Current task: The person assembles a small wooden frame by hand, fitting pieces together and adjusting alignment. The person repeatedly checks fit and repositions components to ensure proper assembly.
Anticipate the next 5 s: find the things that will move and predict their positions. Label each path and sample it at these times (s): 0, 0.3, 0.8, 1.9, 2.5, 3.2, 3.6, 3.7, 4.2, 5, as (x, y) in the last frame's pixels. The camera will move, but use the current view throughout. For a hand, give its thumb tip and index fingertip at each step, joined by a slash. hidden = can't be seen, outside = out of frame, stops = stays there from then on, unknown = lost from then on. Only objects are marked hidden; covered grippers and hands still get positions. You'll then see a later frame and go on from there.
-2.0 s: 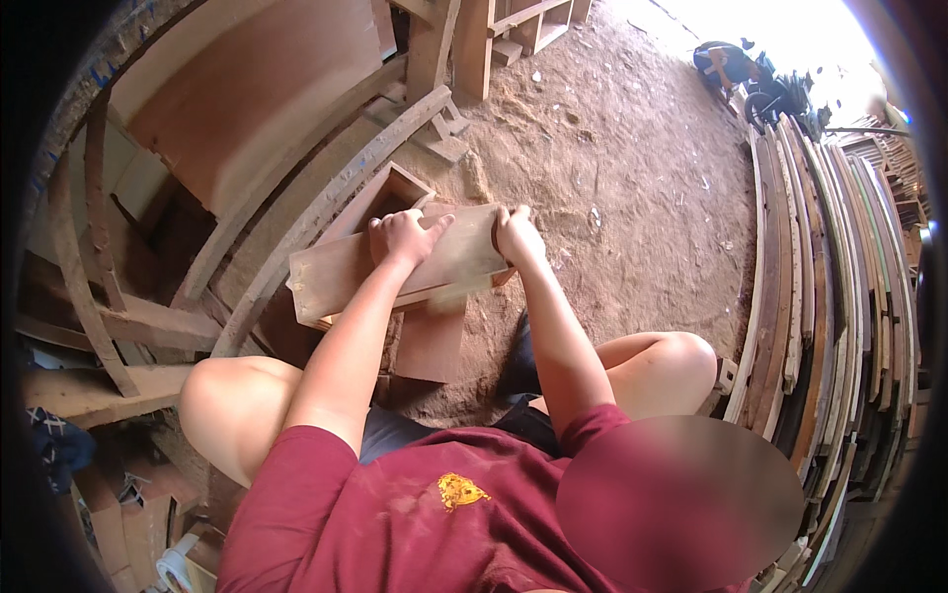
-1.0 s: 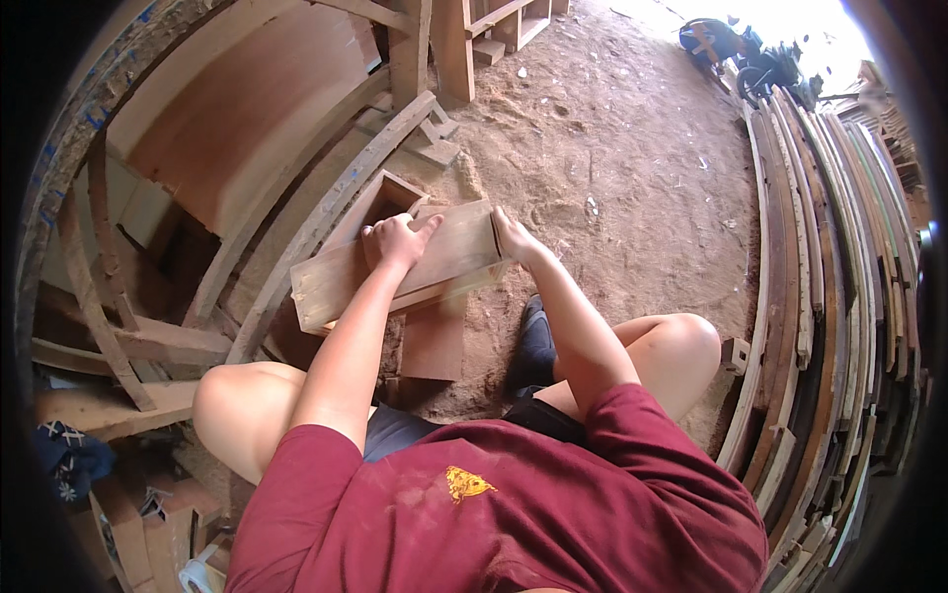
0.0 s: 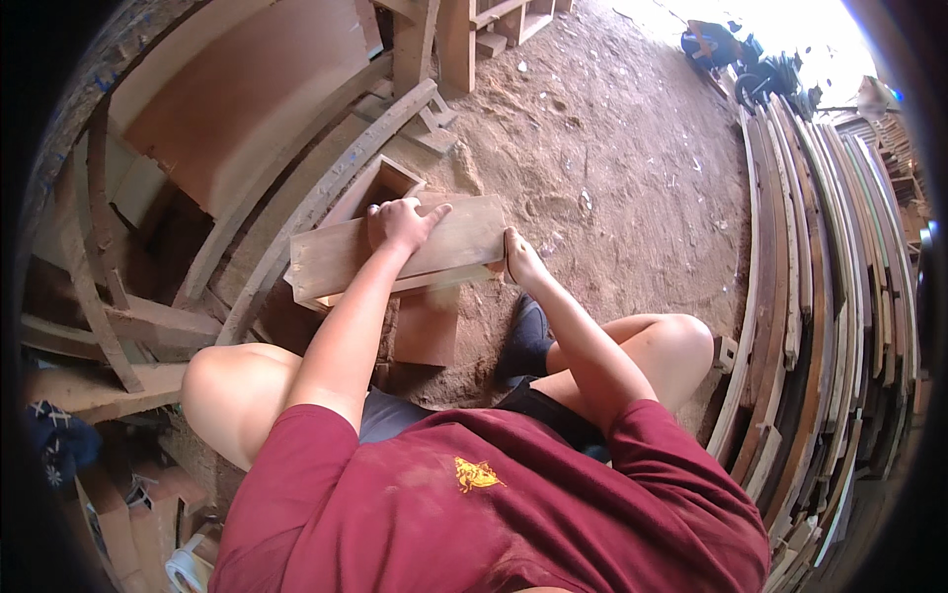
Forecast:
rectangular wooden box frame: (398, 252) (401, 250) (396, 254) (385, 242) (386, 251) (386, 251) (381, 249) (373, 243) (402, 232) (422, 252)
folded piece of sandpaper: (507, 255) (497, 208) (512, 256) (507, 206) (482, 204) (535, 260) (563, 260) (563, 257) (567, 239) (524, 229)
left hand: (452, 211)/(419, 210) (456, 209)/(423, 210) (456, 209)/(419, 205) (422, 195)/(388, 206) (425, 199)/(386, 208) (422, 210)/(388, 217) (370, 191)/(361, 212) (342, 188)/(346, 213) (336, 223)/(360, 235) (517, 250)/(481, 254)
right hand: (506, 226)/(492, 237) (497, 178)/(494, 196) (507, 240)/(518, 229) (503, 201)/(508, 199) (481, 198)/(477, 198) (534, 265)/(527, 264) (559, 255)/(554, 254) (556, 245)/(556, 245) (562, 224)/(567, 232) (523, 225)/(517, 225)

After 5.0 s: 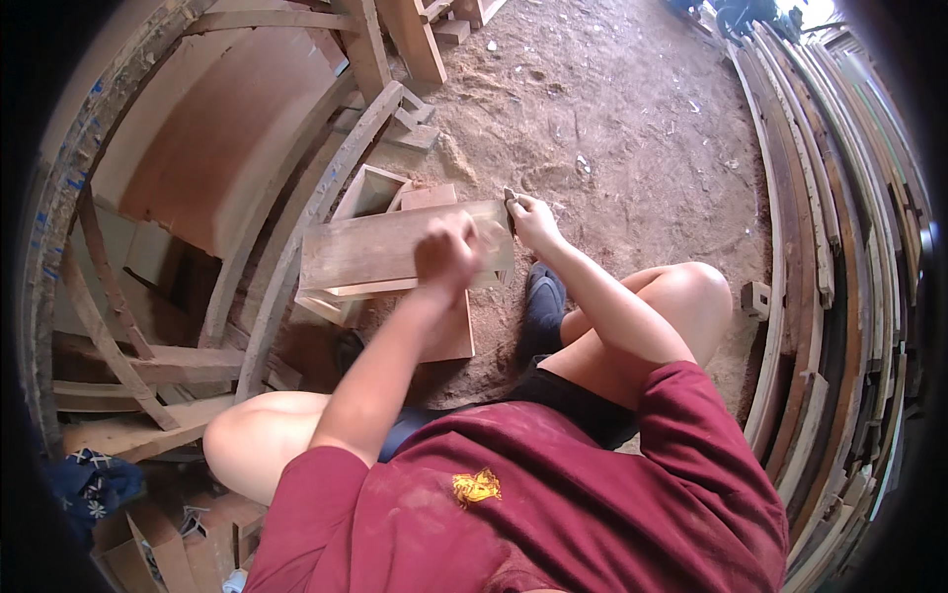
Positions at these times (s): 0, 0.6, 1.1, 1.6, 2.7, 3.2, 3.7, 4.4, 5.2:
folded piece of sandpaper: (511, 206) (516, 237) (490, 198) hidden hidden (428, 207) (455, 214) (494, 225) (501, 241)
left hand: (500, 229)/(466, 241) (459, 202)/(428, 203) (458, 198)/(422, 196) (456, 194)/(426, 197) (390, 187)/(376, 183) (443, 267)/(447, 249) (436, 275)/(439, 260) (441, 273)/(424, 210) (427, 257)/(434, 208)
right hand: (509, 203)/(504, 203) (514, 234)/(512, 230) (466, 208)/(503, 184) (467, 208)/(497, 175) (423, 228)/(416, 194) (440, 220)/(426, 207) (329, 269)/(319, 244) (488, 234)/(495, 207) (512, 247)/(507, 232)

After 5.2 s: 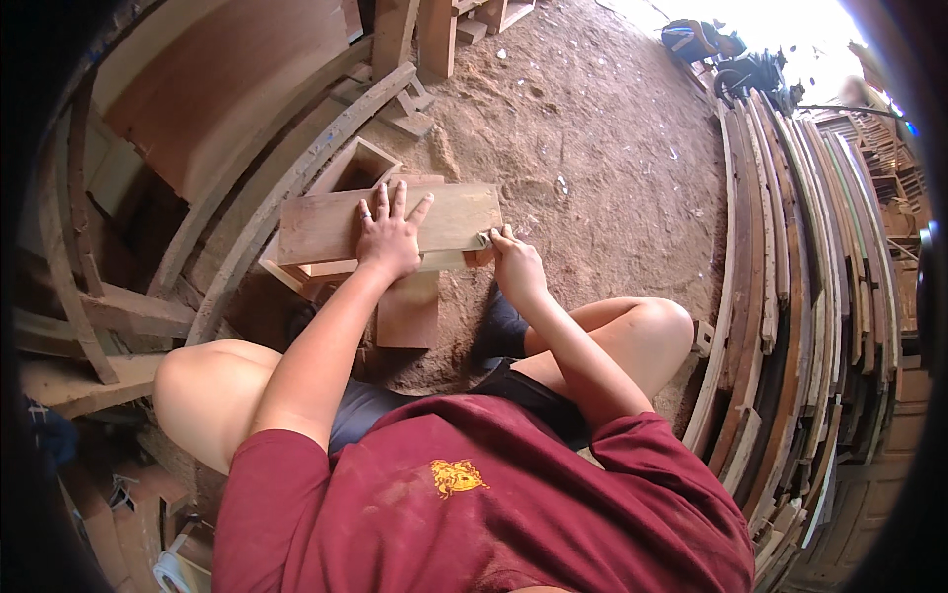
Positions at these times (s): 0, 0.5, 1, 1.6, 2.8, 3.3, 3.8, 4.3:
rectangular wooden box frame: (390, 230) (393, 229) (400, 227) (396, 220) (397, 228) (406, 236) stops
folded piece of sandpaper: (487, 240) (498, 303) hidden hidden (514, 277) (504, 252) (501, 256) (505, 272)
left hand: (411, 242)/(428, 194) (407, 234)/(430, 195) (429, 246)/(419, 182) (385, 240)/(369, 216) (375, 234)/(360, 233) (381, 222)/(351, 200) (389, 199)/(354, 193) (391, 198)/(351, 190)
right hand: (497, 248)/(494, 232) (508, 300)/(505, 301) (498, 305)/(511, 300) (494, 292)/(502, 281) (512, 288)/(523, 277) (500, 234)/(495, 239) (511, 246)/(496, 226) (501, 256)/(496, 253)

